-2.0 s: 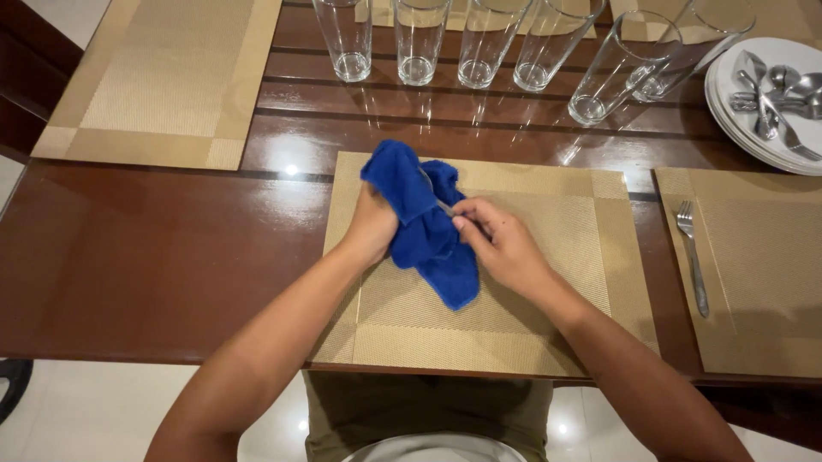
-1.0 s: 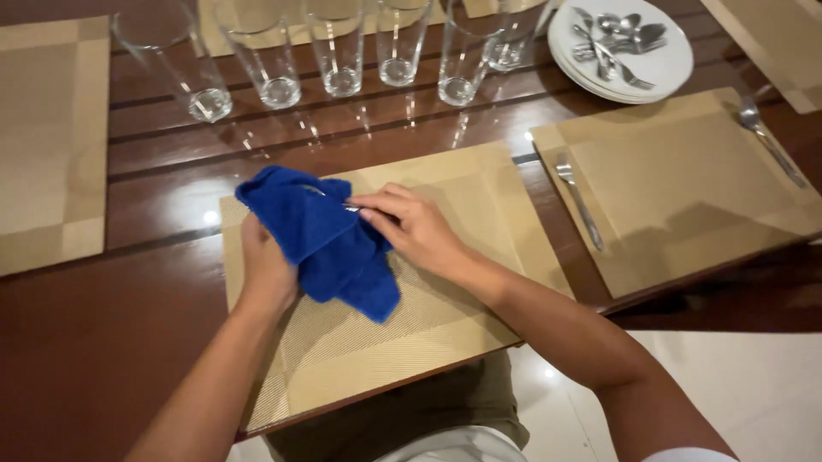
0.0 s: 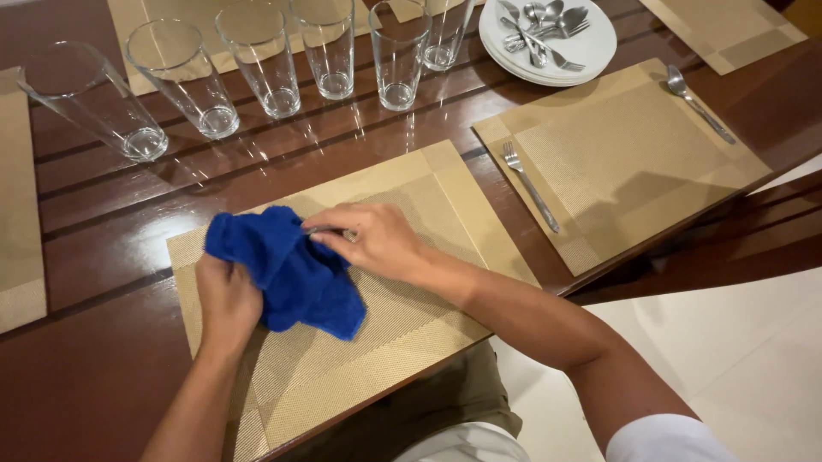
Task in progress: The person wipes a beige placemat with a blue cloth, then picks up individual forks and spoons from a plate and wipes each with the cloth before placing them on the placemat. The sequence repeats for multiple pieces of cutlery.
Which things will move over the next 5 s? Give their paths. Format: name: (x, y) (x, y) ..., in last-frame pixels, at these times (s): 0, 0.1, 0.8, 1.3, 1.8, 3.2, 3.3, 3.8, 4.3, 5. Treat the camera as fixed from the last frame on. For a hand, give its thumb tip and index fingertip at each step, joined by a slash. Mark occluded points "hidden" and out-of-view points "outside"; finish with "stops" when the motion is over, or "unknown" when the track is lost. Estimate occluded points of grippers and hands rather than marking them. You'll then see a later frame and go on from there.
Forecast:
blue cloth: (285, 269) (292, 270) (286, 272) (297, 270) (298, 274) (284, 271) (277, 267) (269, 266) (277, 270) (274, 258)
metal spoon: (313, 230) (308, 219) (310, 231) (319, 227) (309, 230) (292, 213) (293, 207) (306, 230) (291, 225) (294, 242)
left hand: (249, 246)/(267, 237) (269, 248)/(275, 224) (261, 251)/(262, 241) (248, 250)/(257, 238) (258, 245)/(269, 240) (247, 233)/(243, 223) (253, 231)/(246, 219) (279, 238)/(255, 213) (247, 249)/(253, 239) (235, 257)/(219, 206)
right hand: (313, 234)/(303, 225) (316, 228)/(305, 219) (316, 238)/(298, 230) (324, 232)/(304, 226) (317, 234)/(304, 230) (315, 213)/(300, 211) (317, 209)/(300, 201) (311, 237)/(295, 232) (310, 228)/(293, 226) (302, 249)/(283, 239)

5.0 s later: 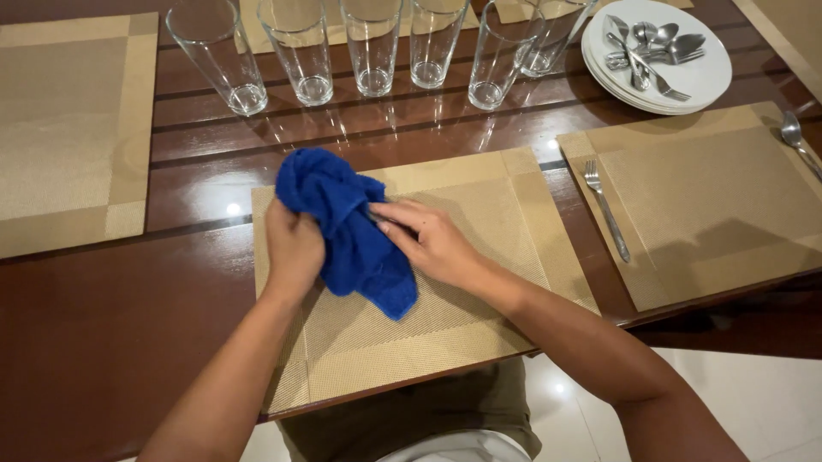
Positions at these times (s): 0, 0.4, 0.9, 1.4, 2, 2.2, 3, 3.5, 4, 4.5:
blue cloth: (347, 228) (357, 239) (375, 256) (392, 266) (340, 239) (369, 245) (395, 268) (384, 262) (381, 258) (416, 282)
metal spoon: (374, 217) (349, 204) (369, 250) (422, 199) (341, 204) (321, 202) (440, 187) (398, 190) (525, 112) (487, 286)
left hand: (312, 220)/(310, 170) (341, 220)/(353, 181) (375, 233)/(396, 213) (399, 247)/(411, 242) (362, 229)/(375, 226) (368, 233)/(380, 234) (397, 254)/(405, 247) (374, 233)/(387, 229) (369, 248)/(382, 241) (432, 303)/(431, 279)
right hand: (381, 225)/(365, 212) (383, 228)/(379, 235) (387, 219)/(384, 209) (433, 158)/(433, 161) (394, 215)/(399, 208) (390, 227)/(392, 221) (424, 188)/(412, 183) (387, 212)/(387, 198) (511, 137)/(502, 127) (477, 326)/(500, 284)

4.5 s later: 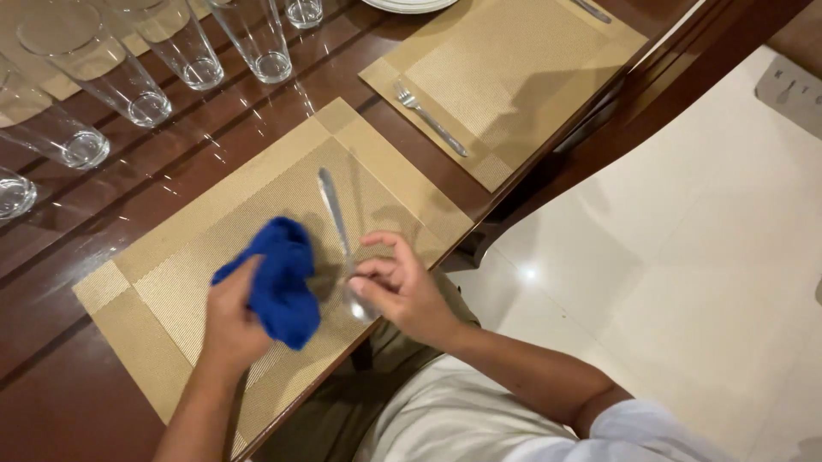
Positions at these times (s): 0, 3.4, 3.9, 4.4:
metal spoon: (344, 246) hidden outside outside

